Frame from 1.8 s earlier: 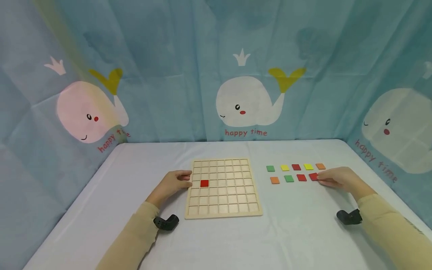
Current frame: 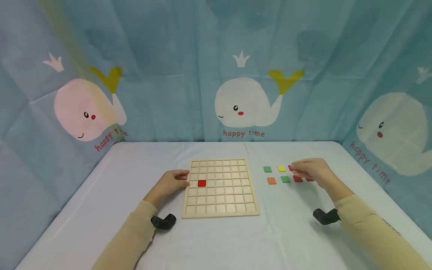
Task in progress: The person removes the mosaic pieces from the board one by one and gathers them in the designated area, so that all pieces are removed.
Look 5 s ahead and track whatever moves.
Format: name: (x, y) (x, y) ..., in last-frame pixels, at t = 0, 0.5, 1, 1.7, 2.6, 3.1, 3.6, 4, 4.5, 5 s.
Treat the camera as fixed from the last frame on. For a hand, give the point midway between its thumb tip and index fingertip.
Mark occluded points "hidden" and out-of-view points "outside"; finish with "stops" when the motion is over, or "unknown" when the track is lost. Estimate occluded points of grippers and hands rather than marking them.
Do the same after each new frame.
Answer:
red square mosaic tile: (202, 183) (202, 183) (202, 183) (202, 183) (202, 183) (202, 183) (202, 182) (205, 181) (224, 178) (247, 173)
right hand: (290, 165) (250, 174) (227, 181) (210, 185) (200, 184) (199, 184) (198, 182) (203, 180) (222, 177) (246, 171)

